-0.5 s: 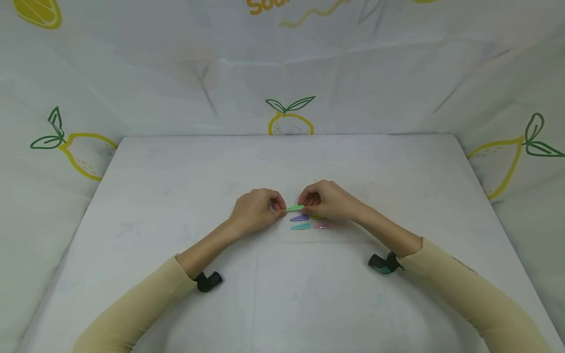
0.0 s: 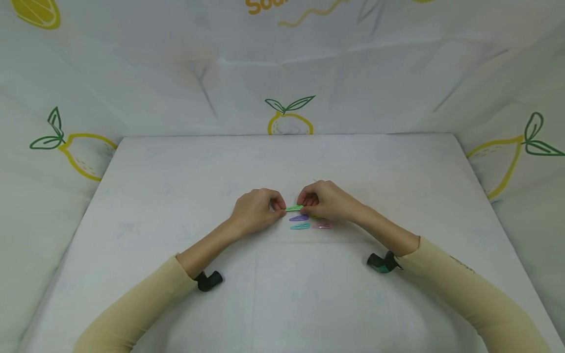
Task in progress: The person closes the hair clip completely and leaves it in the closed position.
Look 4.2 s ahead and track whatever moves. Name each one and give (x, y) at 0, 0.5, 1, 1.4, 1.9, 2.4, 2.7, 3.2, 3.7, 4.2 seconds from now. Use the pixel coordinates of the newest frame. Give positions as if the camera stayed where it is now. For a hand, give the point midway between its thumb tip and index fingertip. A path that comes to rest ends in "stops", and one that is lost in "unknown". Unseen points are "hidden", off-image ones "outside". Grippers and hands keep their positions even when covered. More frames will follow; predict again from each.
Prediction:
left hand: (290, 213) (290, 213) (291, 213) (292, 213) (293, 212) (296, 208) (298, 205) (301, 201) (306, 196) (309, 192)
right hand: (308, 212) (308, 212) (310, 212) (310, 211) (311, 209) (313, 204) (314, 200) (317, 194) (322, 188) (326, 185)

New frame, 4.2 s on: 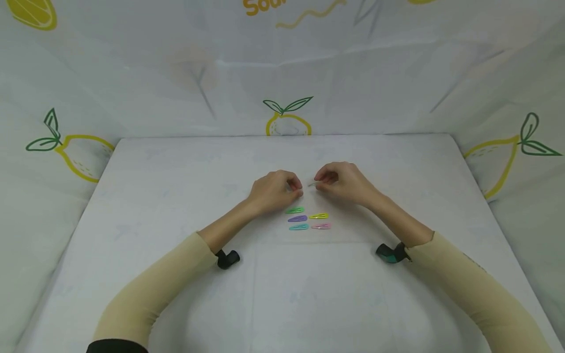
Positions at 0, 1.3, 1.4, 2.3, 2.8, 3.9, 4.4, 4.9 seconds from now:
left hand: (307, 192) (316, 183) (316, 182) (319, 181) (318, 184) (312, 189) (312, 191) (310, 194)

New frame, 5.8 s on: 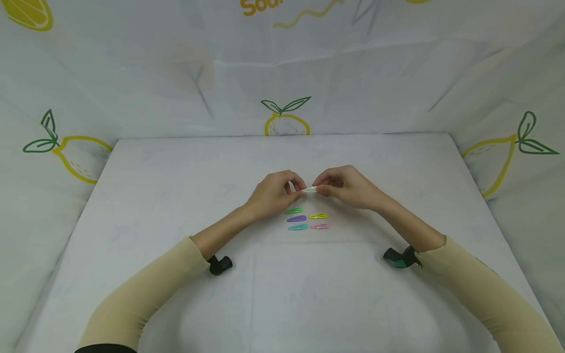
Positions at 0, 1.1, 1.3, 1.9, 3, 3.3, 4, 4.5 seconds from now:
white snap hair clip: (310, 189) (314, 190) (314, 191) (314, 195) (315, 200) stops
left hand: (310, 193) (312, 196) (313, 197) (313, 200) (313, 206) stops
right hand: (324, 190) (325, 194) (326, 194) (326, 197) (327, 204) stops

